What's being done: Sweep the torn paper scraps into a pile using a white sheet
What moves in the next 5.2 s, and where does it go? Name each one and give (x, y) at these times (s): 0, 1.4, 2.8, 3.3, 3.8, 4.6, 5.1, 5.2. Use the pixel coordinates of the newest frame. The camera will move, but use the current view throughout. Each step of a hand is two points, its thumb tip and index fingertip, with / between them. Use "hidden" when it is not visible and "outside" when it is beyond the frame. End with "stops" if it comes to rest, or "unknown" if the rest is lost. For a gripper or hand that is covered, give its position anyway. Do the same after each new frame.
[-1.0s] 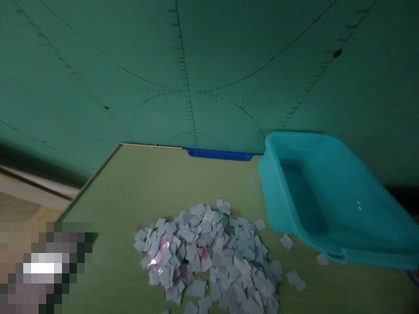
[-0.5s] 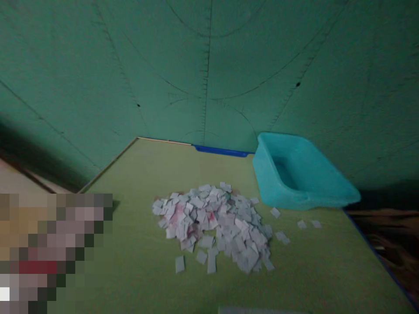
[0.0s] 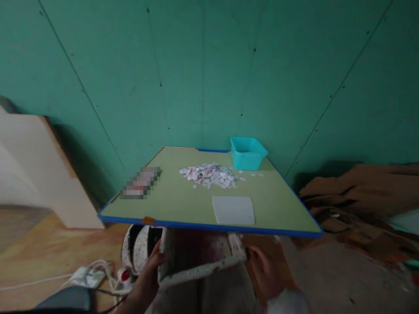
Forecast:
white rectangular sheet: (234, 210) (231, 207) (212, 172) (215, 169) (216, 171) (217, 176) stops
fabric-lined wicker basket: (200, 255) (205, 260) (200, 242) (205, 258) (200, 259) stops
pile of torn paper scraps: (211, 175) (211, 175) (211, 175) (194, 175) (193, 176) stops
left hand: (165, 253)/(166, 237) (171, 253)/(176, 233) (164, 239)/(168, 230) (170, 256)/(176, 237) (166, 254)/(171, 234) (167, 255)/(174, 238) (167, 257)/(173, 242) (167, 257)/(173, 242)
right hand: (250, 252)/(246, 247) (241, 228)/(243, 210) (222, 169)/(221, 167) (224, 169)/(223, 165) unknown

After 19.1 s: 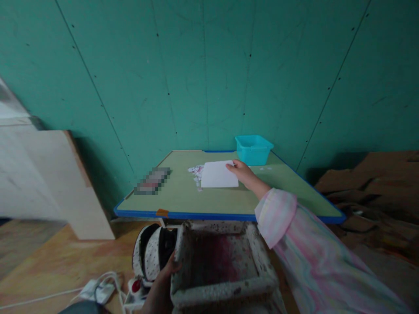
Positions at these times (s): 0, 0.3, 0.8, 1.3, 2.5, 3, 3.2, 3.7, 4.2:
white rectangular sheet: (219, 174) (218, 176) (215, 180) (217, 180) (227, 165) (212, 169) (214, 171) (215, 167) (208, 185)
fabric-lined wicker basket: (221, 264) (221, 264) (221, 264) (221, 263) (216, 273) (213, 272) (212, 271) stops
pile of torn paper scraps: (197, 173) (196, 172) (201, 167) (201, 167) (205, 173) (193, 172) (195, 173) (198, 175) (212, 168)
left hand: (185, 262)/(187, 243) (185, 262)/(187, 244) (185, 260)/(189, 242) (183, 261)/(187, 242) (178, 273)/(179, 249) unknown
right hand: (226, 165)/(228, 168) (224, 167)/(226, 169) (221, 170)/(221, 171) (222, 169)/(222, 170) (236, 157)/(239, 161) (217, 163)/(220, 162) (219, 164)/(222, 163) (223, 160)/(225, 156) (215, 178)/(216, 174)

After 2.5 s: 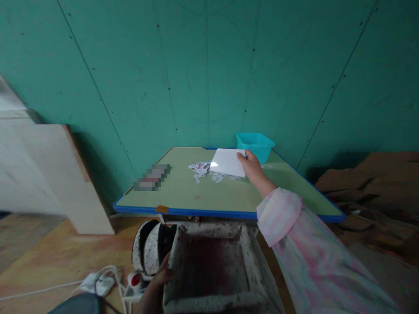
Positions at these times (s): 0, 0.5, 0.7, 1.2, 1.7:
white rectangular sheet: (228, 162) (212, 166) (215, 168) (215, 163) (209, 181)
pile of torn paper scraps: (206, 170) (193, 168) (195, 169) (198, 171) (212, 165)
right hand: (237, 154)/(240, 158) (218, 160)/(220, 159) (220, 161)/(223, 160) (224, 157)/(226, 153) (216, 175)/(217, 171)

